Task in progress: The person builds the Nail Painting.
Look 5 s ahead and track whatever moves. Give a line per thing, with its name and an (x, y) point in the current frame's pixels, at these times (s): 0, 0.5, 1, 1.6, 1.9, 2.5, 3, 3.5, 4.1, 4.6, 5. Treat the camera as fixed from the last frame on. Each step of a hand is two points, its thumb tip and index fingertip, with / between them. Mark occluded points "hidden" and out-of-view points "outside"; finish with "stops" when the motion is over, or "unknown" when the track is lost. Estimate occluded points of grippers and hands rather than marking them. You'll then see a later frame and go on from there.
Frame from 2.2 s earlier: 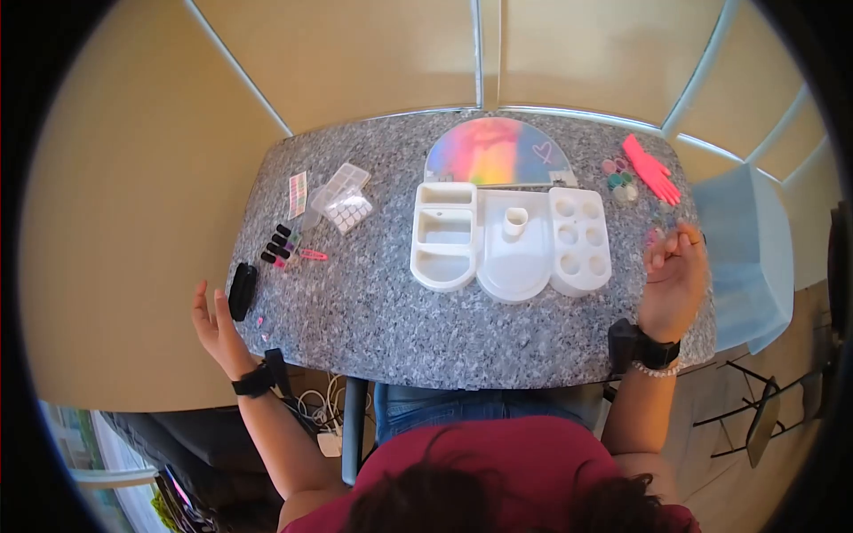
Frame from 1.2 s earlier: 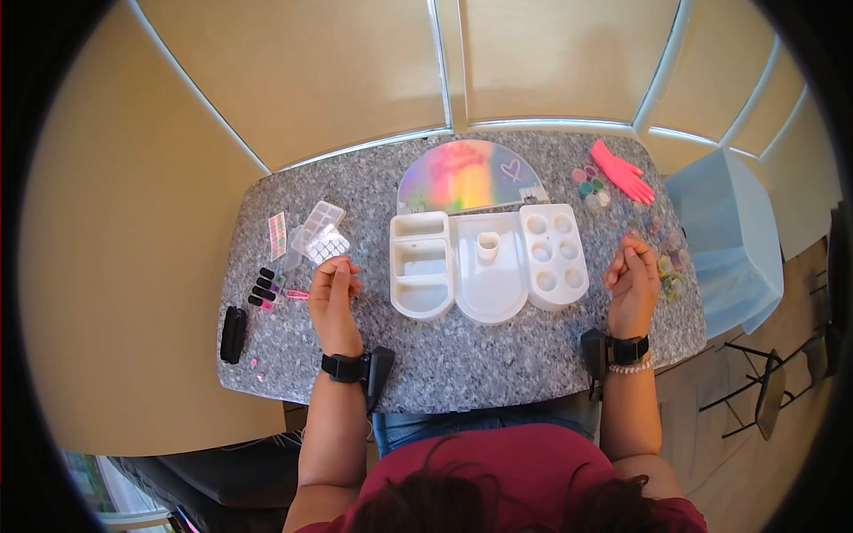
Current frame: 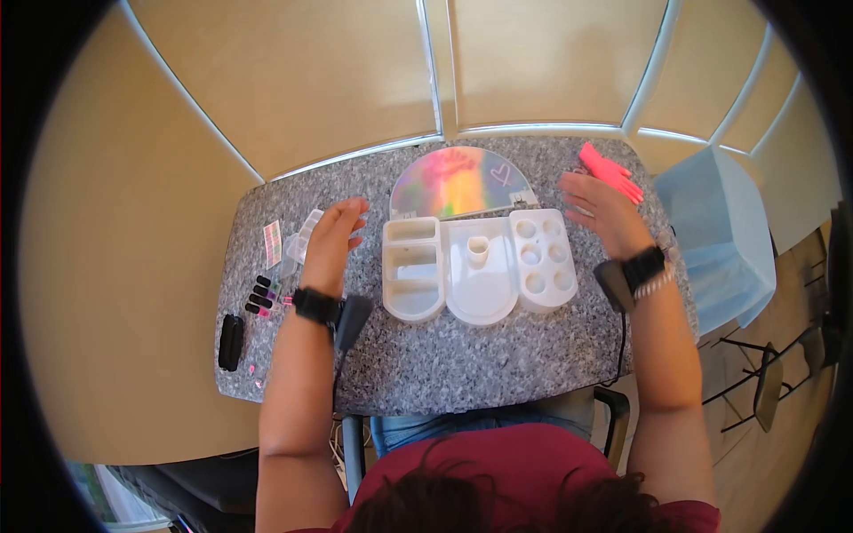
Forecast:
white nail station tray: (478, 266) (478, 266) (478, 266) (481, 270) (482, 274) (482, 280) (488, 284) stops
holographic semicircular sign: (460, 183) (460, 183) (478, 201) (476, 191) (473, 196) (470, 204) (457, 223) (462, 215) stops
pink glitter jar: (567, 178) (567, 178) (567, 178) (567, 178) (567, 178) (567, 178) (565, 177) (562, 177) (519, 220) stops
left hand: (346, 198)/(356, 196) (395, 205)/(389, 192) (394, 217)/(394, 203) (396, 211)/(399, 207) (394, 217)/(399, 213) (392, 230)/(397, 229) (410, 270)/(409, 230) (417, 251)/(428, 237) stops
right hand: (584, 175)/(570, 173) (550, 161)/(538, 175) (567, 176)/(551, 170) (555, 192)/(547, 181) (550, 199)/(544, 188) (546, 208)/(538, 199) (569, 177)/(563, 168) (561, 177)/(566, 171) (521, 229)/(516, 216) (586, 174)/(588, 168) (583, 173)/(588, 165)

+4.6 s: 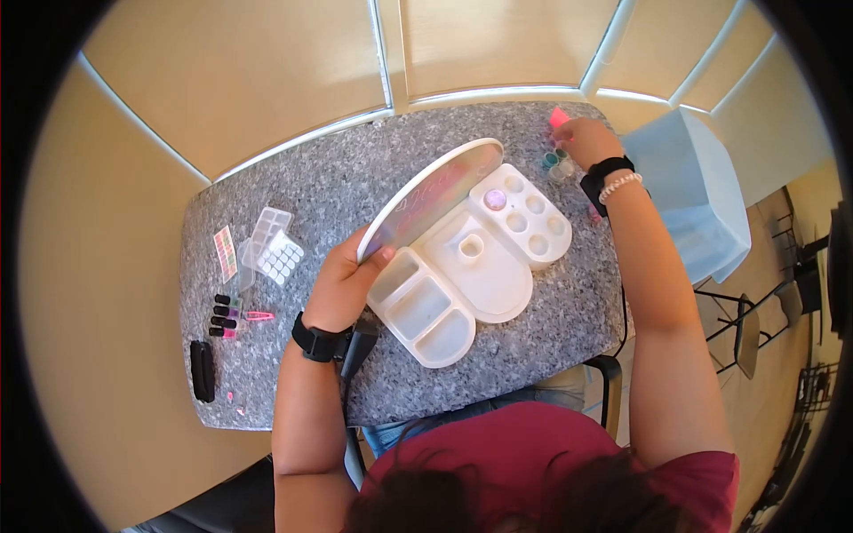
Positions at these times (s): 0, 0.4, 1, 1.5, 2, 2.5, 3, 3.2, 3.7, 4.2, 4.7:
purple glitter jar: (553, 139) (554, 139) (514, 181) stops
turquoise glitter jar: (549, 160) (549, 160) (551, 159) (553, 157) (522, 198) (508, 232) stops
green glitter jar: (561, 155) (561, 155) (561, 155) (561, 155) (561, 155) (561, 155) (552, 150) (535, 200) stops
silver glitter jar: (557, 173) (557, 173) (557, 173) (557, 173) (557, 173) (557, 173) (560, 173) (561, 173) (564, 173) (549, 241) (496, 277)
right hand: (559, 141)/(559, 134) (554, 140)/(558, 131) (517, 185)/(516, 171) (551, 160)/(552, 146) (529, 203)/(526, 187) (544, 165)/(542, 157) (554, 158)/(551, 144) (541, 199)/(537, 174) (570, 179)/(560, 162) (551, 246)/(544, 234) (570, 170)/(568, 156)

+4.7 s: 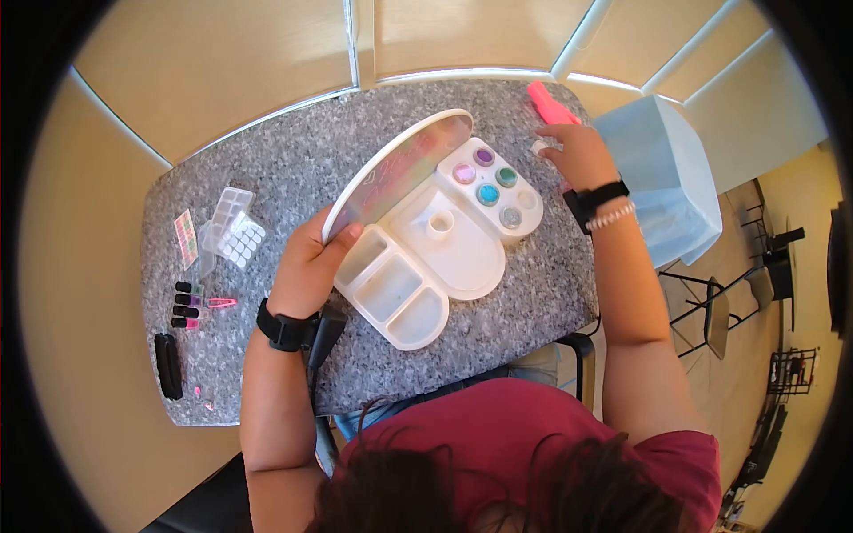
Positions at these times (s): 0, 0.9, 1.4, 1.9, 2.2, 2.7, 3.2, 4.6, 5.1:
white nail station tray: (441, 244) (445, 243) (414, 253) (366, 266) (403, 276) stops
holographic semicircular sign: (399, 172) (398, 172) (408, 157) (409, 137) stops
white glitter jar: (541, 148) (533, 199) (523, 214) (485, 282) (522, 292) stops
coral pink nail polish bottle: (184, 322) (184, 322) (184, 322) (183, 324) (173, 330) (302, 236) (304, 243) stops
bright pink nail polish bottle: (184, 310) (184, 310) (184, 310) (184, 310) (184, 310) (184, 310) (184, 310) (165, 325) (331, 296)
left hand: (358, 225)/(366, 210) (357, 224)/(365, 210) (295, 215)/(283, 168) (170, 324)/(158, 322) (161, 328)/(156, 327) (296, 236)/(297, 218) (251, 251)/(234, 224) (162, 319)/(150, 314) (315, 284)/(324, 263)
right hand: (543, 146)/(540, 133) (534, 201)/(533, 186) (539, 207)/(531, 190) (501, 263)/(499, 238) (512, 168)/(508, 152) (500, 158)/(484, 144) (499, 157)/(481, 145) (499, 270)/(487, 247) (336, 294)/(309, 241)

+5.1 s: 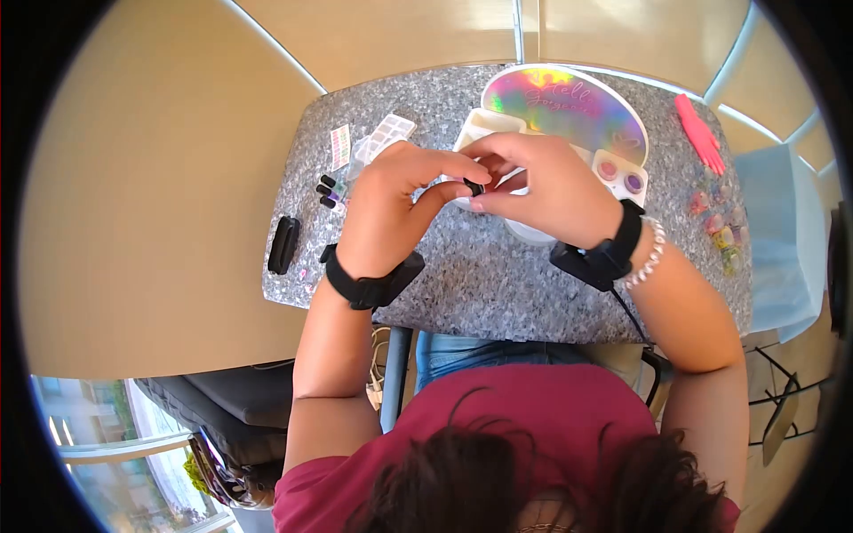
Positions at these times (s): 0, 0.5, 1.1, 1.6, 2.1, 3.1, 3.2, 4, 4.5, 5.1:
bright pink nail polish bottle: (476, 188) (464, 167) (485, 203) stops
purple nail polish bottle: (329, 193) (322, 190) (314, 187) (467, 185) (509, 199) (499, 202) stops
mint green nail polish bottle: (333, 184) (333, 184) (333, 184) (333, 184) (333, 184) (359, 167) (407, 174) (513, 201) stops
pale nail polish bottle: (333, 205) (333, 205) (333, 205) (333, 205) (333, 205) (333, 205) (333, 205) (333, 205) (330, 203) (489, 220)
left hand: (461, 188)/(475, 170) (336, 175)/(316, 174) (305, 178)/(297, 183) (460, 183)/(449, 173) (501, 198)/(490, 185) (342, 167)/(347, 156) (383, 175)/(392, 163) (319, 198)/(298, 192) (333, 197)/(323, 192) (489, 227)/(496, 210)
right hand: (476, 202)/(466, 155) (468, 169)/(473, 153) (500, 195)/(503, 170) (545, 230)/(537, 224) (518, 209)/(521, 197) (522, 212)/(524, 170) (510, 218)/(504, 165) (518, 208)/(521, 189) (531, 211)/(524, 174) (554, 215)/(554, 181)

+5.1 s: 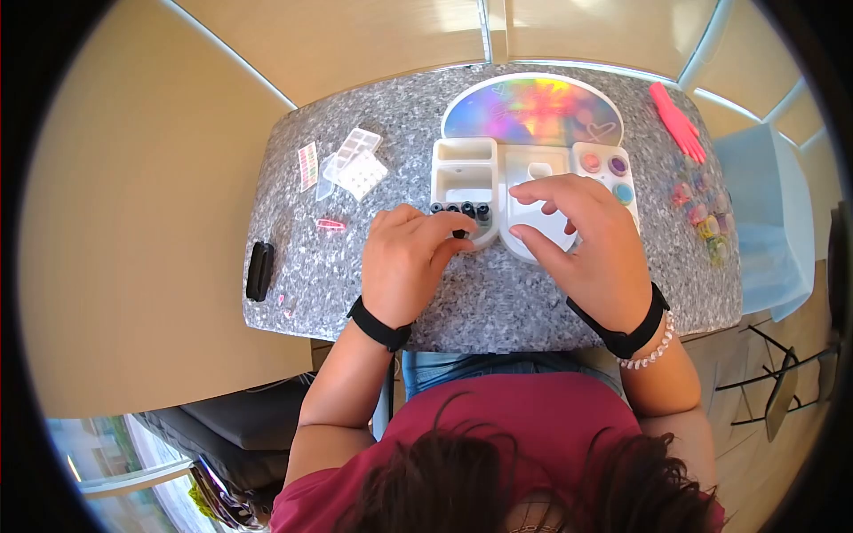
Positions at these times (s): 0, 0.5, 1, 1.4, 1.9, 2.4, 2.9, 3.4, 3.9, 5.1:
small pink nail file: (331, 224) (331, 224) (333, 223) (334, 223) (476, 239) (491, 228) (514, 228) stops
coiled dotted nail sticker strip: hidden hidden hidden hidden hidden hidden (747, 224) (746, 225) (744, 226) (625, 246)
left hand: (460, 242)/(466, 225) (465, 235)/(462, 219) (378, 206)/(363, 187) (326, 228)/(321, 215) (461, 250)/(457, 230) (456, 254)/(428, 207) (455, 250)/(433, 207) (449, 200)/(439, 159) (597, 247)/(599, 251) (600, 251)/(609, 225)
right hand: (526, 228)/(524, 193) (525, 232)/(524, 195) (521, 235)/(521, 197) (510, 237)/(508, 203) (491, 250)/(488, 229) (504, 229)/(510, 218) (635, 251)/(656, 220) (708, 215)/(721, 202) (733, 229)/(736, 231) (607, 266)/(629, 209)

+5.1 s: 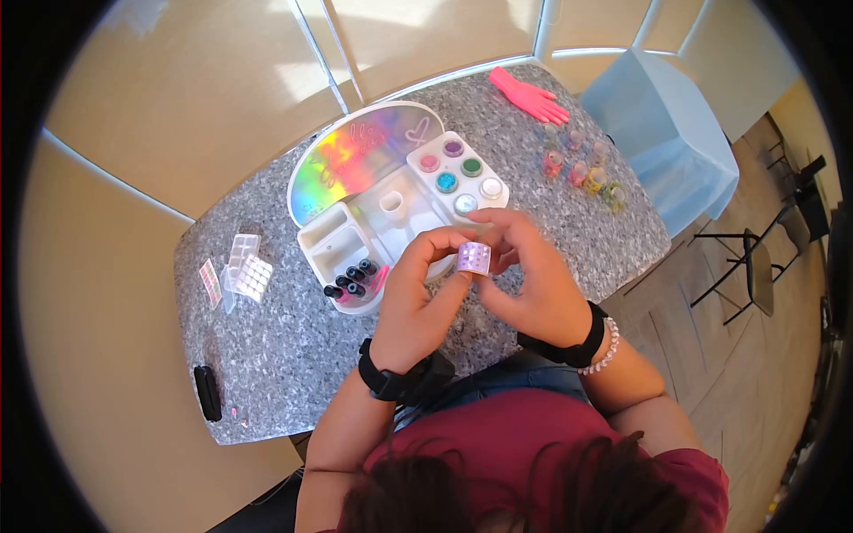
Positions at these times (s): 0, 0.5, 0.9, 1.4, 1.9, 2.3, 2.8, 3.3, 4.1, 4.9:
coiled dotted nail sticker strip: (475, 259) (476, 260) (456, 251) (490, 254) (484, 256) (470, 243) (464, 249) (462, 249) (470, 257) (464, 261)
coiled heart nail sticker strip: (597, 151) (597, 151) (597, 151) (597, 151) (609, 146) (484, 257) (485, 255) (483, 258) (479, 269) (474, 276)
left hand: (467, 267)/(465, 239) (470, 282)/(467, 249) (442, 262)/(439, 237) (468, 266)/(466, 252) (466, 266)/(463, 255) (467, 266)/(461, 251) (464, 261)/(463, 242) (467, 266)/(461, 241) (470, 283)/(464, 225) (471, 295)/(443, 216)
right hand: (480, 278)/(477, 216) (482, 276)/(497, 198) (478, 272)/(486, 206) (539, 218)/(541, 180) (603, 150)/(607, 131) (502, 270)/(489, 239) (497, 271)/(478, 237) (486, 271)/(485, 200) (478, 267)/(478, 194) (476, 271)/(478, 189)

